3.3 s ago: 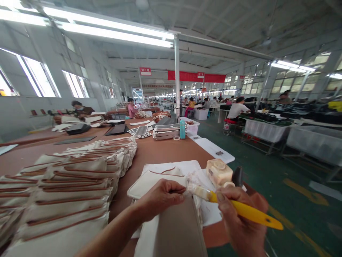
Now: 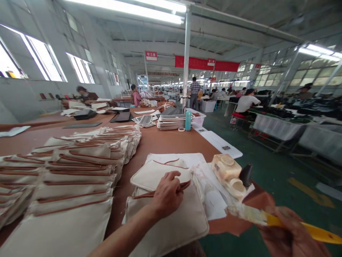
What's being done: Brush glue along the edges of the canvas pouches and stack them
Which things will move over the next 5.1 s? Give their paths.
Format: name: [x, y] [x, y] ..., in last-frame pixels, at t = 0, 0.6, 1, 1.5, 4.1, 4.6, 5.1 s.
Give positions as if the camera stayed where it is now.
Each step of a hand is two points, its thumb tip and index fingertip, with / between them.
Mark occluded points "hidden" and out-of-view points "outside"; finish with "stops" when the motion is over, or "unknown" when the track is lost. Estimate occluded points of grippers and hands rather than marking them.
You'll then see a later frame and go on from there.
yellow-handled glue brush: [281, 223] [232, 187] [225, 190] [241, 197] hidden hidden hidden
cream canvas pouch with brown trim: [171, 218] [176, 221] [180, 227] [177, 238] outside [100, 183] [100, 183]
cream canvas pouch with brown trim: [159, 173] [159, 173] [159, 173] [159, 173] [159, 173] [159, 173] [173, 172]
left hand: [178, 192]/[179, 193] [192, 192]/[193, 194] [193, 202]/[194, 203] [193, 207]/[191, 214] [70, 223]/[74, 213] [81, 183]/[85, 186] [181, 167]/[180, 167]
right hand: [271, 208]/[273, 209] [228, 180]/[229, 185] [222, 182]/[224, 187] [232, 188]/[233, 193] unknown

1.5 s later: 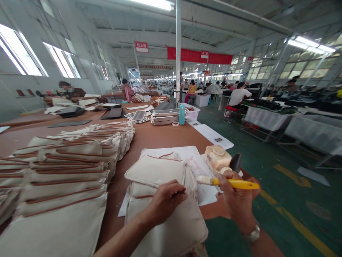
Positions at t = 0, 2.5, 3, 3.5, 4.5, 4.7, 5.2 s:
yellow-handled glue brush: [227, 183] hidden hidden hidden hidden [238, 184] [241, 185]
cream canvas pouch with brown trim: [168, 225] outside [89, 182] stops
cream canvas pouch with brown trim: [156, 172] [156, 172] [156, 172] [161, 174] [157, 181] [160, 189] [161, 211]
left hand: [184, 196]/[183, 203] [61, 224]/[65, 214] [70, 184]/[75, 187] [175, 161]/[174, 161] [171, 164]/[171, 167] [171, 165]/[169, 170] [172, 181]/[175, 183]

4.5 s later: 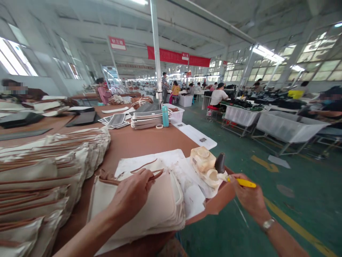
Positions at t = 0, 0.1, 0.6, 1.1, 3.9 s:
yellow-handled glue brush: hidden [226, 189] [230, 199] [214, 223] hidden
cream canvas pouch with brown trim: [131, 208] [135, 220] [137, 252] outside outside
left hand: [151, 180]/[151, 183] [151, 181]/[150, 187] [151, 205]/[155, 206] [150, 226]/[155, 226] [144, 230]/[144, 231]

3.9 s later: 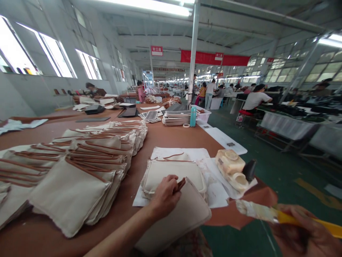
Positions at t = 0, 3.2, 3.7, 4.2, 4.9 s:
yellow-handled glue brush: hidden hidden hidden [275, 198] [247, 207]
cream canvas pouch with brown trim: [176, 218] [80, 189] stops
cream canvas pouch with brown trim: [172, 175] [172, 175] [178, 177] [185, 184] [184, 208]
left hand: [177, 195]/[177, 195] [141, 169]/[144, 164] [192, 163]/[190, 161] [193, 171]/[193, 170] [194, 195]/[195, 190]

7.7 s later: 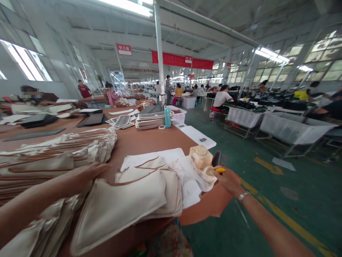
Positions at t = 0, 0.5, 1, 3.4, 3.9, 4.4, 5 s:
yellow-handled glue brush: [218, 170] [225, 185] [225, 181] hidden hidden [230, 199] [204, 184]
cream canvas pouch with brown trim: [122, 207] [133, 207] [133, 217] outside outside stops
cream canvas pouch with brown trim: [163, 187] [163, 187] [163, 187] [163, 187] [163, 187] [153, 192] [143, 211]
left hand: [101, 175]/[111, 167] [147, 179]/[149, 177] [151, 185]/[150, 186] outside [155, 178]/[156, 175] [167, 172]/[166, 172] [156, 195]/[161, 194]
right hand: [215, 170]/[213, 171] [222, 189]/[218, 182] [220, 177]/[221, 177] unknown

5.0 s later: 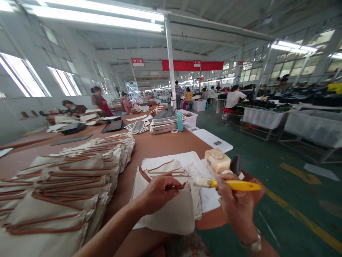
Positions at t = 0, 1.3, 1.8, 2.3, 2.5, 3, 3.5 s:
yellow-handled glue brush: [226, 184] hidden hidden [234, 193] [224, 187] [207, 191] [217, 188]
cream canvas pouch with brown trim: [167, 207] [172, 239] [152, 217] [160, 224] [162, 226] [168, 234] [164, 219]
left hand: [178, 193]/[182, 192] [183, 212]/[177, 212] [139, 152]/[145, 166] [178, 193]/[176, 192] [180, 194]/[179, 197] [184, 201]/[186, 204] [186, 220]/[182, 219]

